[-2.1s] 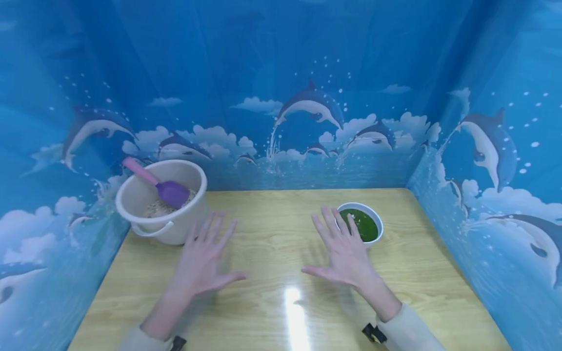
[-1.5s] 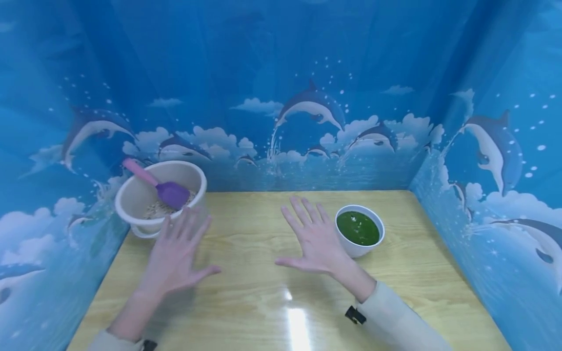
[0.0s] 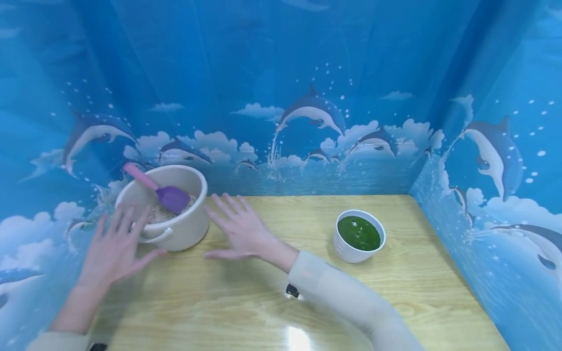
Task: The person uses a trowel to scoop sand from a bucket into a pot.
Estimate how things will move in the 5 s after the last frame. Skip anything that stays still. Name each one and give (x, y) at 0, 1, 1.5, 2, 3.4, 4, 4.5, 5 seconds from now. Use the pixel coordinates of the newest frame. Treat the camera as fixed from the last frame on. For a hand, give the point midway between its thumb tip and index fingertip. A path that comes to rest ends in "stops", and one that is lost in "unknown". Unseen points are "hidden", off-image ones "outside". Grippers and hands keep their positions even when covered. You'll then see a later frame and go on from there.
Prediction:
white plastic bucket: (164, 208) (164, 208) (164, 208) (166, 207) (181, 210) (189, 213) (198, 214) (205, 216)
purple trowel with pink handle: (164, 194) (164, 194) (164, 194) (166, 194) (181, 197) (188, 198) (197, 200) (203, 201)
left hand: (157, 228) (146, 223) (144, 220) (140, 215) (155, 218) (163, 220) (172, 222) (181, 225)

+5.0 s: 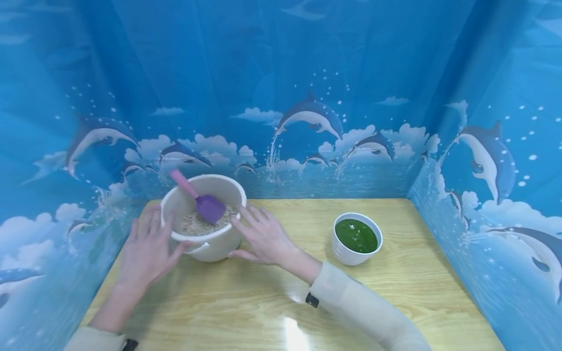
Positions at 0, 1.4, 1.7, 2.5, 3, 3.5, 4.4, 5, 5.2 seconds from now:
white plastic bucket: (205, 217) (221, 221) (224, 222) (233, 220) (240, 215) (248, 209) stops
purple trowel with pink handle: (203, 203) (217, 206) (220, 206) (229, 204) (236, 200) (242, 195) stops
left hand: (181, 226) (199, 230) (203, 232) (212, 228) (221, 222) (229, 215) (239, 204) (237, 193) (237, 192)
right hand: (228, 237) (246, 241) (250, 240) (259, 238) (264, 232) (270, 225) (269, 207) (265, 203) (265, 202)

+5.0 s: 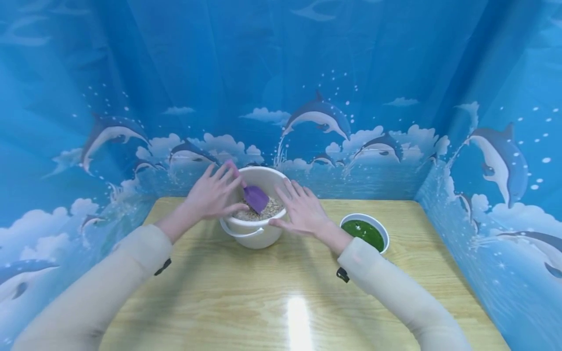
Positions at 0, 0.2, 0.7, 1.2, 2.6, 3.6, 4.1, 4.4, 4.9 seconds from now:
left hand: (244, 192) (244, 190) (245, 189) (248, 188) (242, 185) (239, 183) (241, 177) (244, 177) (247, 179)

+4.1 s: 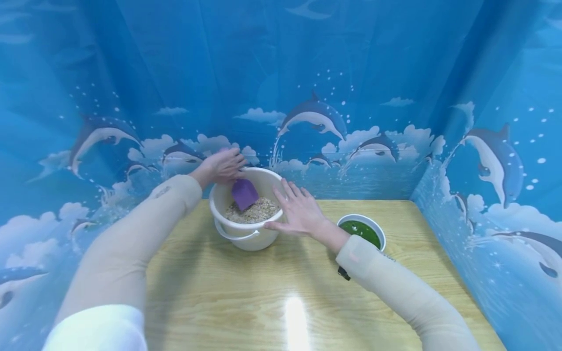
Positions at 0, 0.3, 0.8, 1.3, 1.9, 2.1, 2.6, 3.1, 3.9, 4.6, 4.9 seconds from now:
purple trowel with pink handle: (241, 188) (244, 190) (246, 193) (248, 196) (251, 203) (251, 204) (251, 209) (249, 212) (250, 212) (251, 210) (251, 206)
left hand: (236, 178) (239, 179) (242, 181) (245, 185) (248, 194) (248, 196) (247, 203) (247, 205) (247, 206) (249, 202) (247, 198)

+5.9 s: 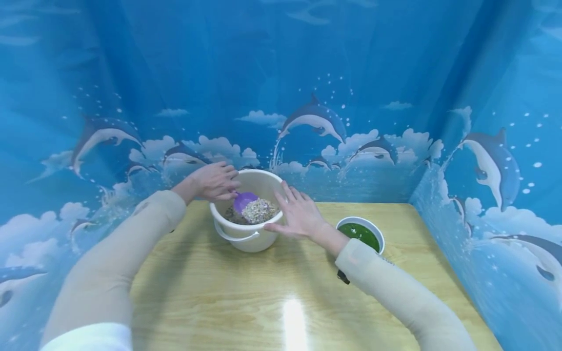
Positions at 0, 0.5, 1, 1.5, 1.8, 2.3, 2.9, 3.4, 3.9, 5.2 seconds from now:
purple trowel with pink handle: (246, 203) (245, 201) (245, 200) (245, 201) (251, 199) (256, 196) (266, 197) (277, 199) (290, 202) (320, 205)
left hand: (233, 193) (234, 192) (232, 193) (233, 193) (237, 192) (243, 189) (251, 191) (262, 192) (278, 193) (306, 195)
right hand: (268, 206) (269, 206) (269, 207) (272, 206) (280, 206) (300, 213) (321, 222) (339, 231) (351, 235) (365, 237)

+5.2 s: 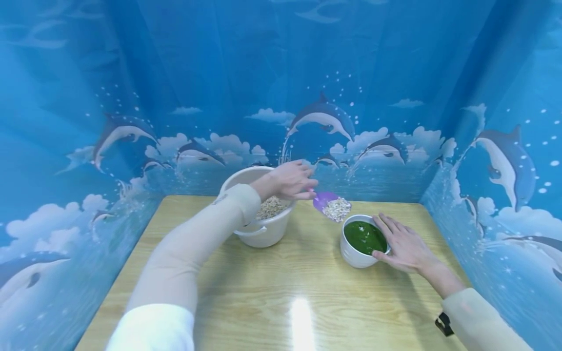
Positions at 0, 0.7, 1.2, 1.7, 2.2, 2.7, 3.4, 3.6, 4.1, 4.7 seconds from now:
purple trowel with pink handle: (327, 202) (337, 210) (341, 215) (346, 216) (349, 218) (352, 219) (353, 220) (354, 218) (350, 213) (346, 211)
left hand: (313, 193) (323, 199) (328, 203) (334, 204) (340, 207) (342, 207) (344, 208) (345, 206) (341, 202) (339, 199)

